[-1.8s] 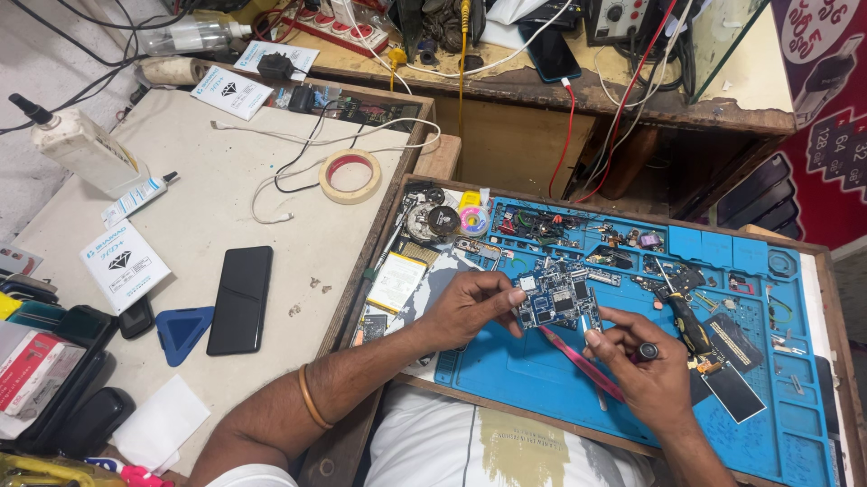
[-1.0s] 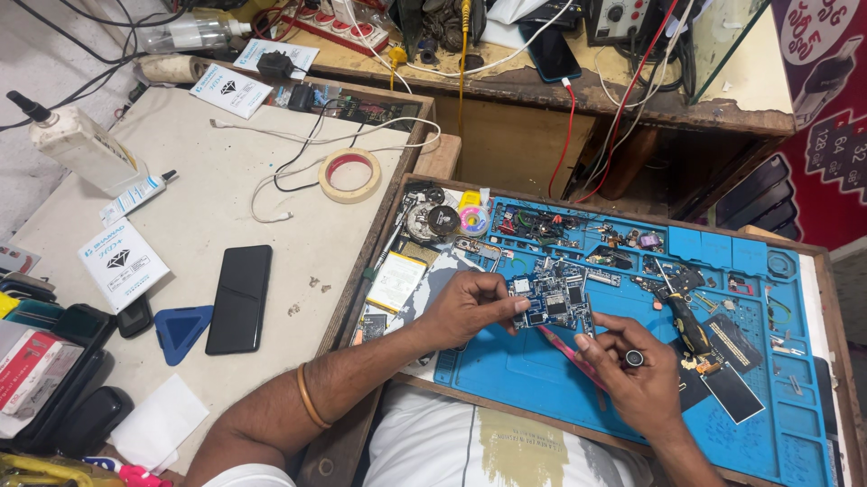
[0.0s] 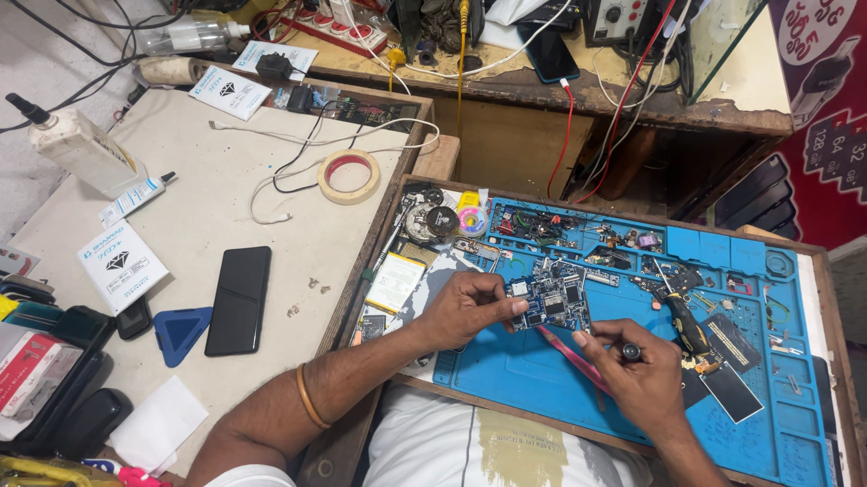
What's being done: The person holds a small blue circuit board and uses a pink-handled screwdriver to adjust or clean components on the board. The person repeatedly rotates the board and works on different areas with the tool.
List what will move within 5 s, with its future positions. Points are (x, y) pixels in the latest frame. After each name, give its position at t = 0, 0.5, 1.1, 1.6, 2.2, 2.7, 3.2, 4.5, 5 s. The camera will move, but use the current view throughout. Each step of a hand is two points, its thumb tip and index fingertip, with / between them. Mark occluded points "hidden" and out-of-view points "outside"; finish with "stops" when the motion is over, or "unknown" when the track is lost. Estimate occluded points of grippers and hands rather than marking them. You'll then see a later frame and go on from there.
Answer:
screwdriver with round black cap: (629, 352) (631, 352) (639, 350) (628, 353) (621, 355) (622, 356) (624, 356) (648, 356) (644, 363)
left hand: (520, 308)/(501, 321) (521, 308)/(506, 320) (514, 298)/(521, 305) (515, 294)/(514, 307) (515, 293)/(513, 306) (516, 295)/(516, 305) (516, 295)/(517, 304) (518, 304)/(523, 312) (523, 311)/(526, 319)
right hand: (584, 340)/(590, 330) (592, 338)/(590, 329) (597, 337)/(596, 326) (586, 337)/(591, 327) (581, 338)/(588, 330) (582, 337)/(589, 328) (586, 338)/(593, 320) (606, 332)/(613, 305) (590, 341)/(599, 314)

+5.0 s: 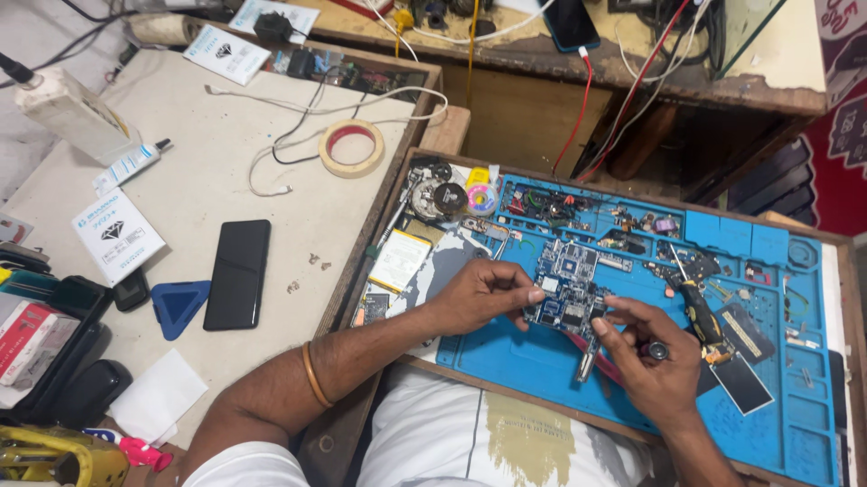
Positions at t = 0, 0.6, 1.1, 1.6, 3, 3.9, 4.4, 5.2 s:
screwdriver with round black cap: (656, 350) (654, 349) (659, 345) (657, 349) (656, 348) (633, 351) (632, 352) (627, 354)
left hand: (533, 295)/(536, 303) (531, 287)/(538, 302) (535, 300)/(547, 306) (538, 307)/(535, 330) (526, 285)/(529, 290) (536, 306)/(520, 310) stops

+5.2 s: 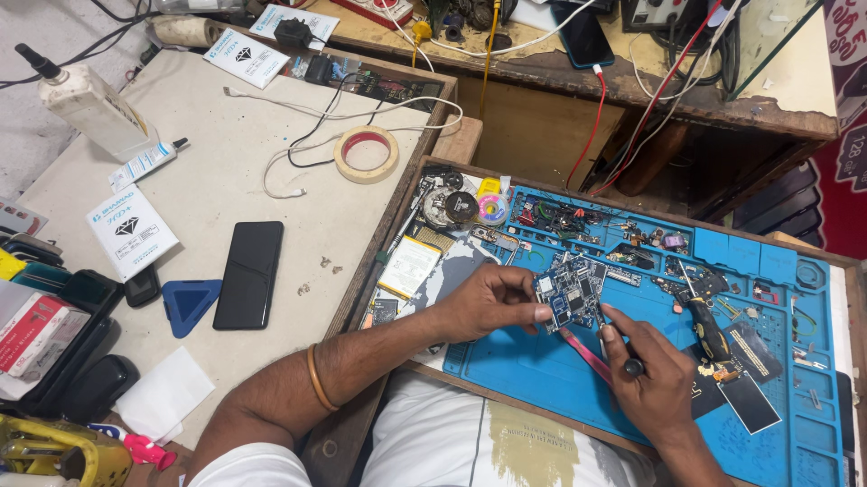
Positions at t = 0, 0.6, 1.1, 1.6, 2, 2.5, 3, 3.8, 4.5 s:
screwdriver with round black cap: (633, 367) (643, 362) stops
left hand: (544, 313)/(531, 317) (537, 291)/(533, 267) (533, 287)/(551, 263) (532, 289)/(544, 269) (530, 280)/(542, 261) (525, 268)/(542, 248) (531, 277)/(544, 253) stops

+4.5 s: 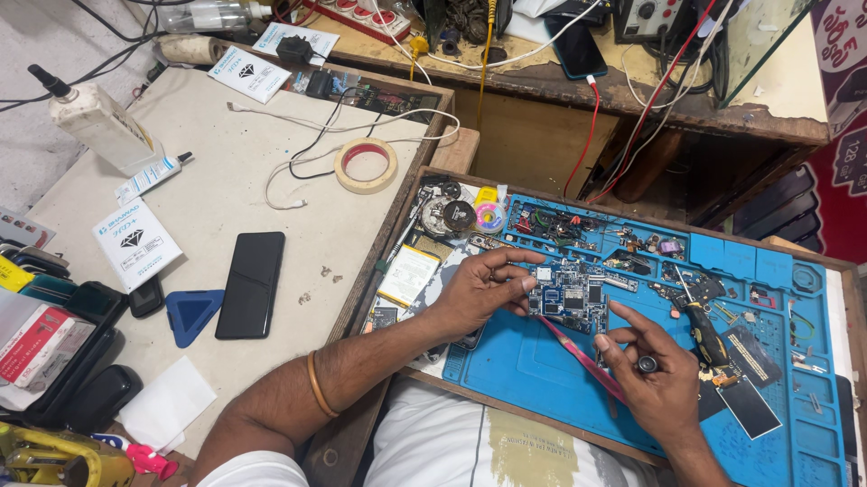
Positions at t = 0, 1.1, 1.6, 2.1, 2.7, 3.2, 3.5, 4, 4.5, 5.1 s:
left hand: (530, 283)/(543, 261) (529, 284)/(543, 261) (530, 285)/(544, 262) (531, 289)/(544, 266) (530, 289)/(546, 266) (532, 290)/(540, 293) stops

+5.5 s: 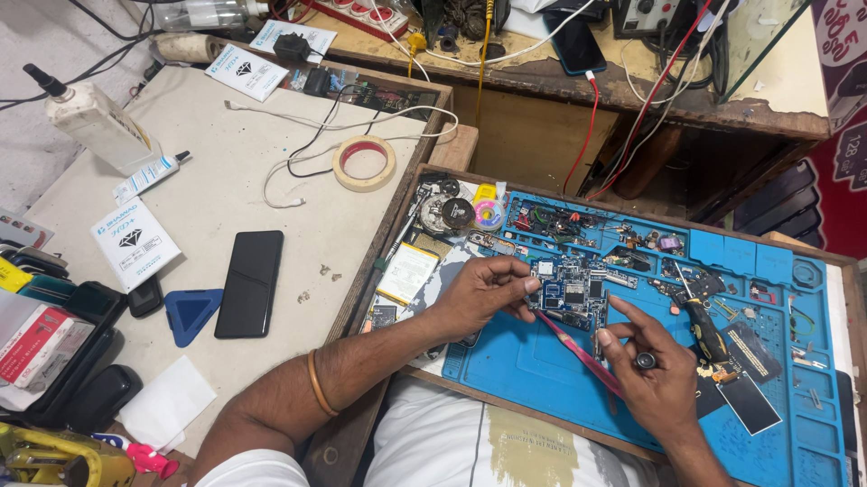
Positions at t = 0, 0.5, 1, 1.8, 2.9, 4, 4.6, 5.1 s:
small blue circuit board: (569, 288) (574, 292) (572, 293) (571, 295) (571, 297) (580, 305) (581, 295) (573, 288)
left hand: (530, 285)/(536, 287) (536, 294)/(544, 294) (532, 285)/(540, 286) (528, 287)/(540, 284) (528, 291)/(535, 292) (538, 314)/(551, 307) (539, 300)/(538, 303) (528, 282)/(529, 285)
right hand: (604, 339)/(617, 299) (610, 334)/(616, 304) (605, 336)/(610, 309) (606, 336)/(611, 308) (607, 338)/(611, 310) (618, 335)/(624, 306) (614, 344)/(619, 313) (614, 348)/(614, 323)

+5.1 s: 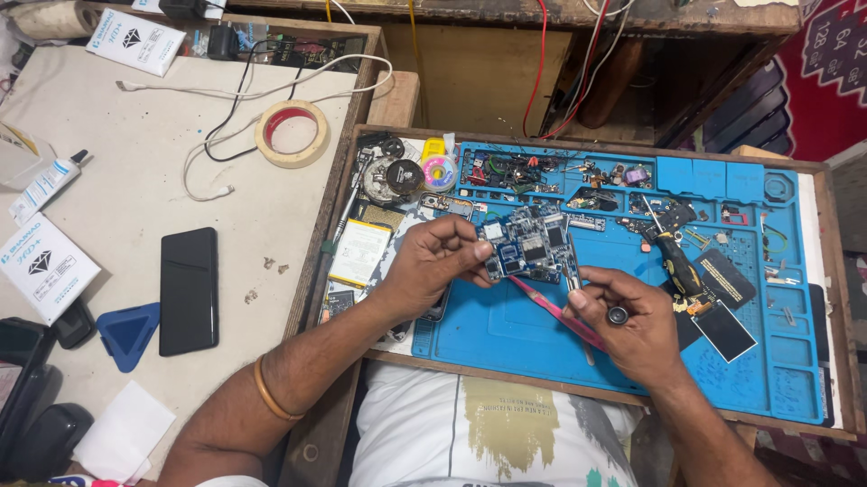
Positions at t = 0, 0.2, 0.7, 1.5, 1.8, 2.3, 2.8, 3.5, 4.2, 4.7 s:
screwdriver with round black cap: (616, 315) (627, 310) (632, 306) (612, 315) (603, 316) (619, 318) (619, 313) (616, 309) (581, 318) (596, 318)
left hand: (480, 248)/(482, 250) (480, 248)/(480, 249) (482, 254)/(484, 255) (491, 273)/(488, 269) (491, 273)/(487, 272) (487, 253)/(484, 258) (481, 242)/(481, 240) (490, 258)/(485, 261) (497, 270)/(487, 276) (497, 276)/(484, 280)
right hand: (578, 301)/(577, 274) (586, 296)/(575, 278) (577, 299)/(578, 284) (581, 279)/(586, 258) (587, 276)/(585, 257) (576, 291)/(588, 259) (586, 282)/(585, 260) (575, 288)/(579, 258) (560, 293)/(559, 269) (572, 291)/(573, 262)

